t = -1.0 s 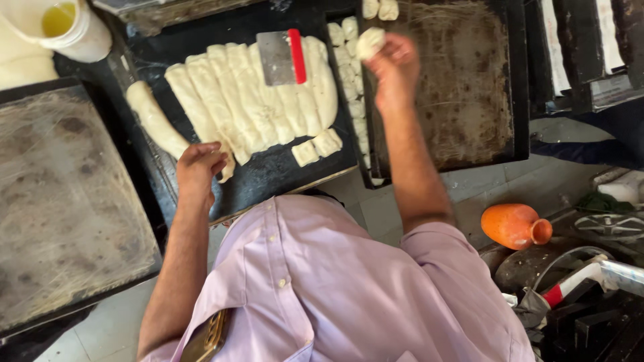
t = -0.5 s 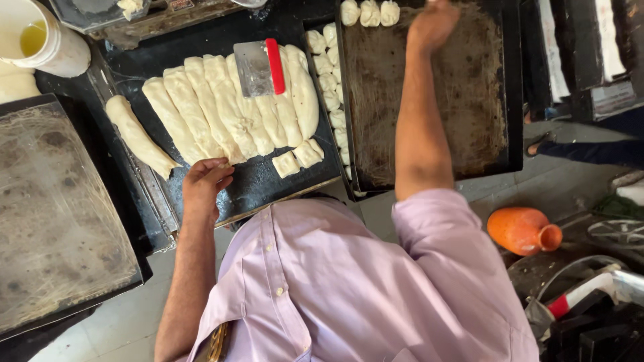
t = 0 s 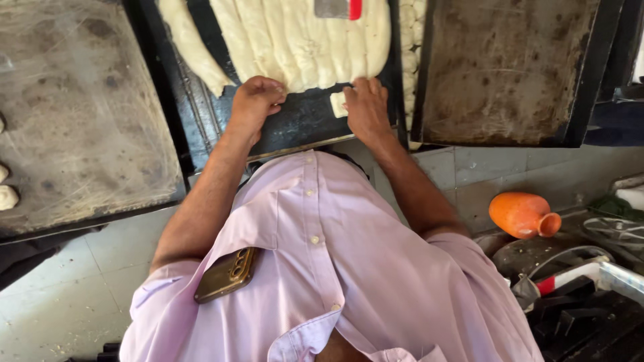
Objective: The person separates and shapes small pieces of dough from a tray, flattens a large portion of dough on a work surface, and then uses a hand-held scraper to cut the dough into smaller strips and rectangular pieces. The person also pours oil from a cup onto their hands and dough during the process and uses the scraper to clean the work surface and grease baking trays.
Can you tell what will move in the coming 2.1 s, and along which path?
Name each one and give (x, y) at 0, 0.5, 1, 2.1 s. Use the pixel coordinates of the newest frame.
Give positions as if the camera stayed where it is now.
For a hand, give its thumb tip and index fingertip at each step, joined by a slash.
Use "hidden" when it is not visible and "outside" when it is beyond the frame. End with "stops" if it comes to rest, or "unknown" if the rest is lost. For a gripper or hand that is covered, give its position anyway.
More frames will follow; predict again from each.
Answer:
small rectangular dough piece: (340, 104) (292, 108) (284, 93) (280, 96)
left hand: (280, 92)/(279, 86) (304, 105)/(302, 90) (281, 98)/(286, 78) (280, 104)/(270, 59)
right hand: (344, 101)/(346, 93) (312, 86)/(309, 81) (290, 96)/(292, 73) (294, 69)/(299, 69)

